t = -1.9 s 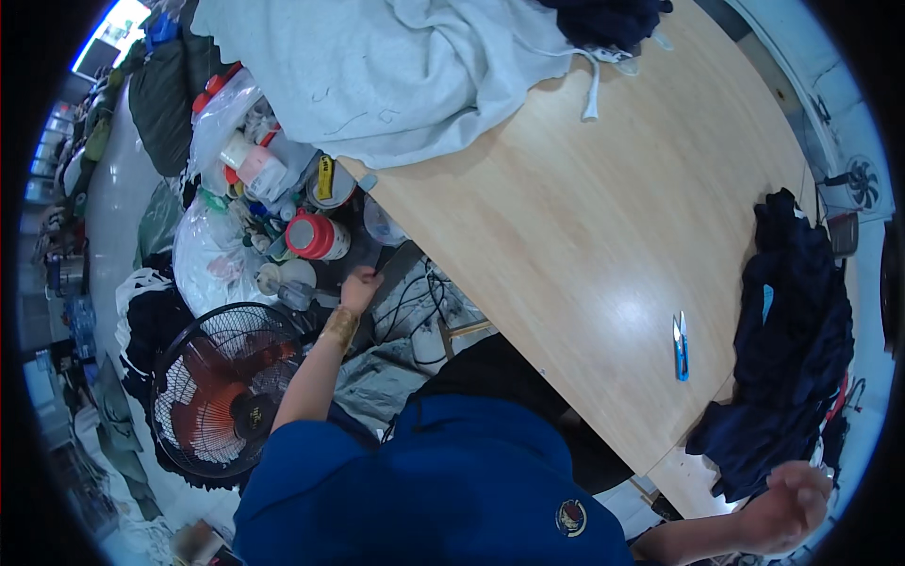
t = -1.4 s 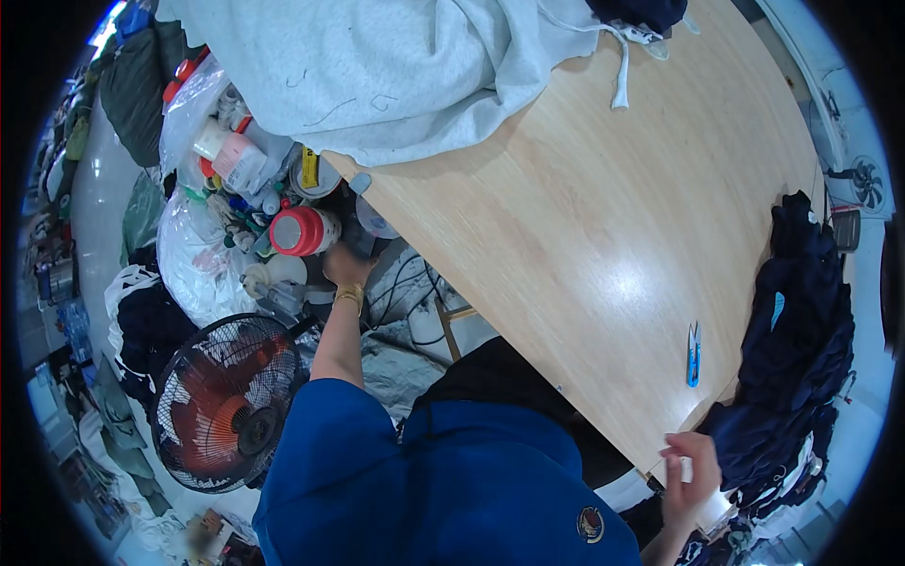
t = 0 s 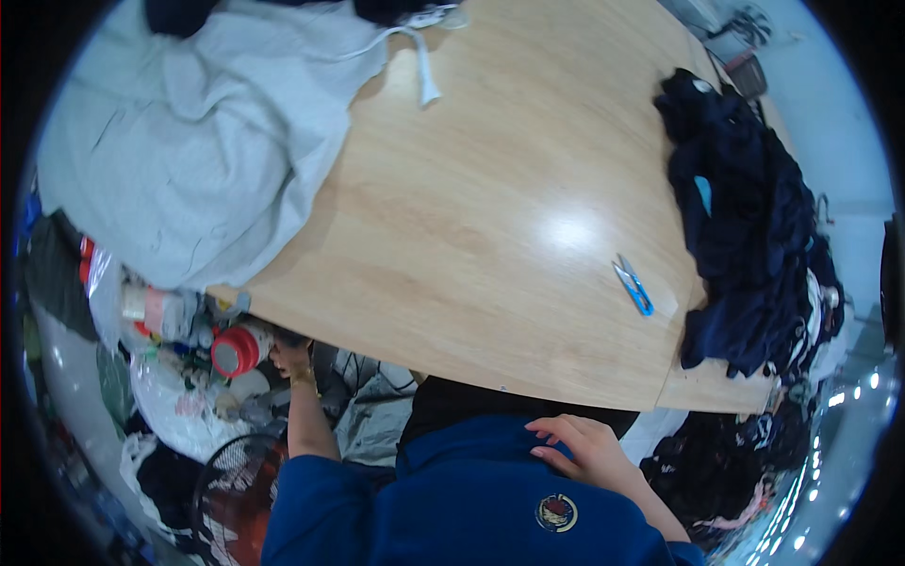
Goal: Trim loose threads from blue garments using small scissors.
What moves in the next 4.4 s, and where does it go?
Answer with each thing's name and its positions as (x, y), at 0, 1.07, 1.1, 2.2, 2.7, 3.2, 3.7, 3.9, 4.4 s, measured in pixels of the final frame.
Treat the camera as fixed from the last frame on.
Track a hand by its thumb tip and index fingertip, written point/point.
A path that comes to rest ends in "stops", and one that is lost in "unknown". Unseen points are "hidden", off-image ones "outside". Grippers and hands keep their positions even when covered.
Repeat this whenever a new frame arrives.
small blue thread snips: (633, 286) (626, 278) (629, 285) (739, 350) (736, 418) (679, 375) (764, 414) (762, 389) (725, 346)
navy shorts with blue stripe: (735, 318) (735, 318) (735, 318) (765, 339) (714, 231) (556, 285) (696, 336) (635, 275) (618, 259)
left hand: (309, 337)/(272, 329) outside/(712, 565) outside (695, 347)/(729, 286) (584, 65)/(600, 76) (508, 170)/(485, 121) (566, 292)/(586, 263) (531, 160)/(537, 127) (646, 276)/(661, 238)
right hand: (536, 453)/(536, 428) (620, 299)/(629, 287) (622, 304)/(630, 293) (735, 330)/(725, 333) (726, 398)/(721, 384) (658, 363)/(662, 351) (731, 386)/(737, 378) (740, 370)/(740, 363) (695, 338)/(705, 317)

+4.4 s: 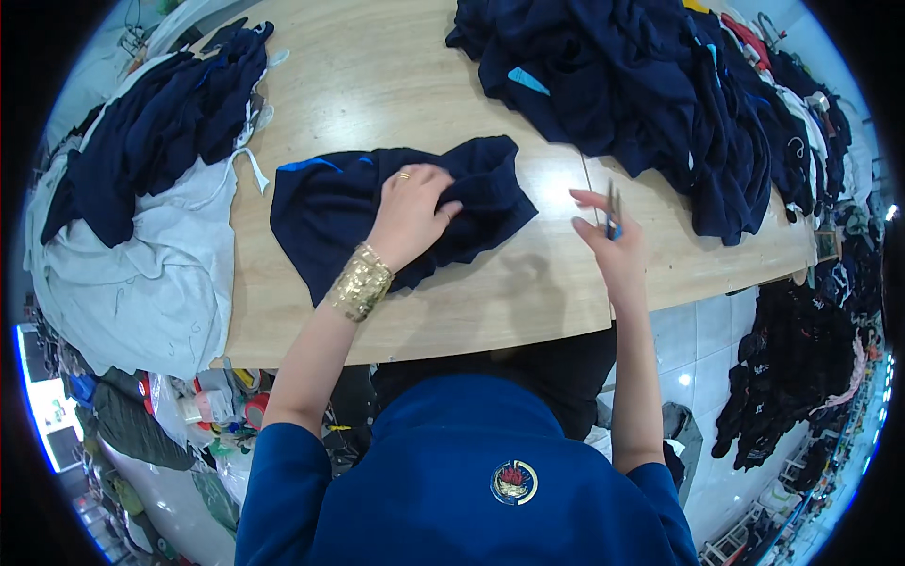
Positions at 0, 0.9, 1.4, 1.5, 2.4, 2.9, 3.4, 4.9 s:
small blue thread snips: (612, 215) (643, 229) (659, 266) (636, 274) (610, 330) (571, 324) (594, 312) (572, 359)
navy shorts with blue stripe: (396, 212) (453, 300) (554, 299) (550, 289) (534, 256) (548, 251) (521, 256) (530, 251)
left hand: (460, 204)/(451, 163) (351, 257)/(352, 239) (516, 261)/(511, 272) (520, 266)/(516, 283) (487, 304)/(500, 290) (506, 304)/(527, 261) (507, 303)/(513, 312) (516, 296)/(520, 307)
right hand: (583, 229)/(582, 199) (604, 241)/(599, 226) (622, 270)/(617, 260) (608, 273)/(607, 260) (575, 319)/(580, 291) (541, 321)/(541, 297) (550, 318)/(554, 307) (535, 328)/(546, 304)

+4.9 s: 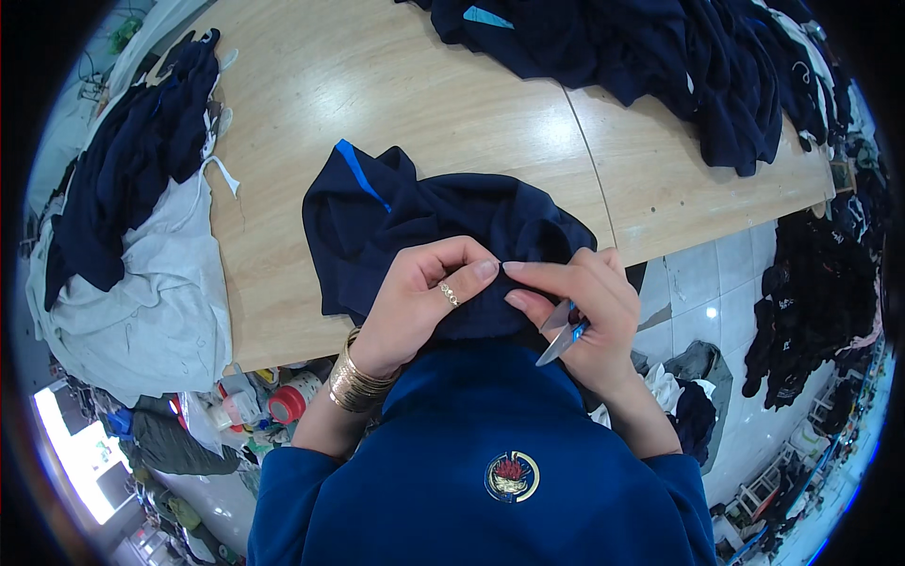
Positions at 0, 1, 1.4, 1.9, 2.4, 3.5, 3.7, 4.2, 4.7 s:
small blue thread snips: (566, 333) (604, 276) (576, 286) (555, 288) (562, 285) (565, 285) (557, 291) (554, 290) (564, 300)
right hand: (518, 298)/(526, 270) (575, 278)/(587, 255) (545, 308)/(572, 270) (542, 302)/(565, 273) (550, 295)/(573, 271) (552, 298)/(579, 277) (547, 302)/(570, 280) (546, 301)/(576, 281) (551, 309)/(579, 289)

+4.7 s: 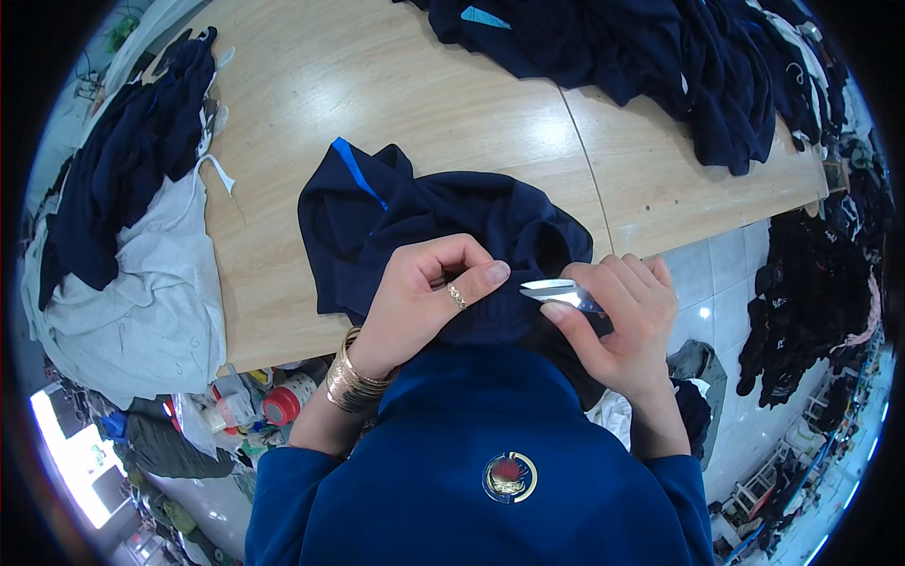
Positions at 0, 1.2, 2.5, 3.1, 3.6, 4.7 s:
small blue thread snips: (563, 294) (549, 303) (556, 295) (616, 251) (582, 293) (550, 304)
left hand: (499, 269)/(493, 284) (494, 271)/(497, 284) (495, 270)/(501, 282) (507, 283)/(508, 291) (490, 283)/(493, 294) (472, 316)/(463, 272)
right hand: (549, 303)/(577, 283) (542, 316)/(568, 288) (542, 307)/(571, 286) (557, 249)/(567, 239) (552, 272)/(552, 265) (528, 319)/(540, 271)

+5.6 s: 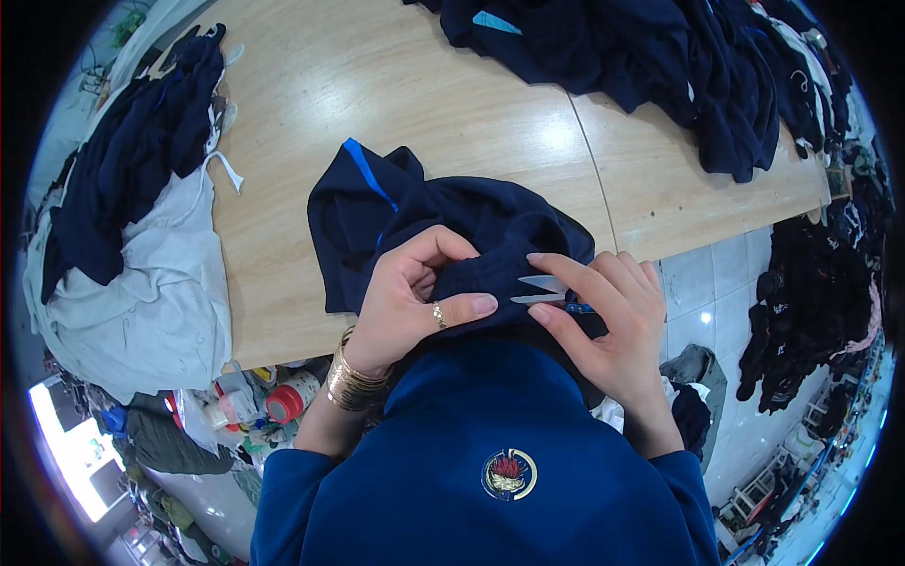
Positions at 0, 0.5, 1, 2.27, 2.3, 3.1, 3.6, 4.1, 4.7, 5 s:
small blue thread snips: (556, 294) (591, 291) (579, 309) (555, 302) (557, 301) (562, 286) (560, 289) (584, 324) (599, 303) (575, 293)
left hand: (491, 305)/(481, 264) (489, 296)/(480, 255) (499, 294)/(486, 258) (492, 306)/(488, 235) (494, 303)/(487, 231) (496, 303)/(492, 230) (498, 305)/(497, 233) (498, 303)/(494, 231) (505, 300)/(493, 223) (503, 304)/(494, 222)
right hand: (541, 308)/(549, 264) (544, 298)/(549, 246) (536, 283)/(540, 275) (541, 321)/(568, 297) (542, 319)/(568, 293) (543, 307)/(568, 263) (546, 307)/(573, 267) (525, 317)/(533, 279) (566, 336)/(573, 298) (560, 310)/(579, 280)

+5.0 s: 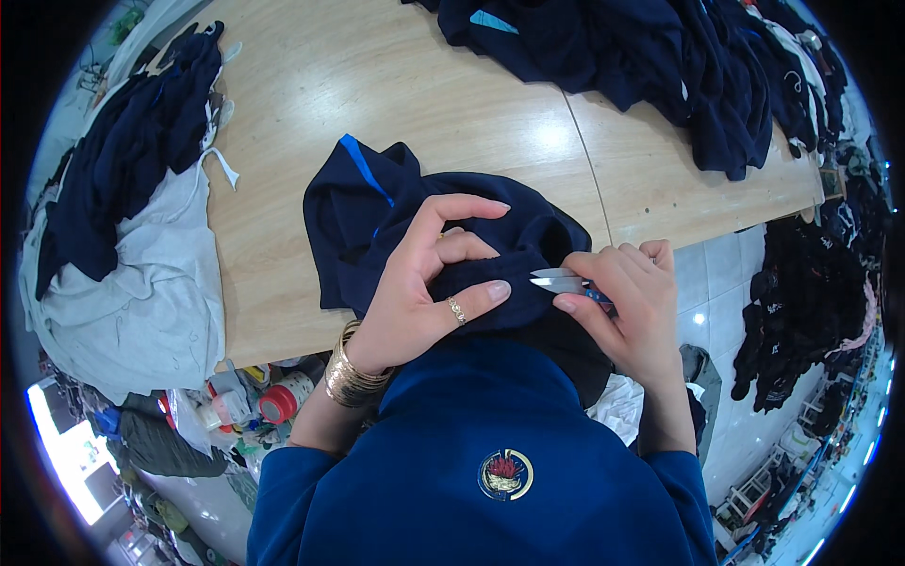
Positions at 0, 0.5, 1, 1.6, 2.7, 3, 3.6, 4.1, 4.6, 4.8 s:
small blue thread snips: (571, 283) (559, 288) (563, 288) (562, 302) (560, 305) (556, 303) (557, 310) (576, 294) (598, 274) (596, 266)
left hand: (500, 294)/(491, 213) (499, 299)/(493, 214) (497, 300)/(490, 216) (494, 297)/(486, 214) (498, 292)/(491, 208) (500, 292)/(492, 209) (501, 290)/(494, 208) (508, 303)/(510, 225) (466, 275)/(457, 248) (490, 299)/(489, 264)
right hand: (557, 300)/(575, 271) (546, 304)/(564, 275) (547, 299)/(567, 278) (550, 316)/(572, 290) (549, 318)/(573, 291) (547, 317)/(572, 291) (548, 325)/(570, 297) (533, 318)/(535, 285) (534, 292)/(540, 285) (536, 283)/(534, 272)

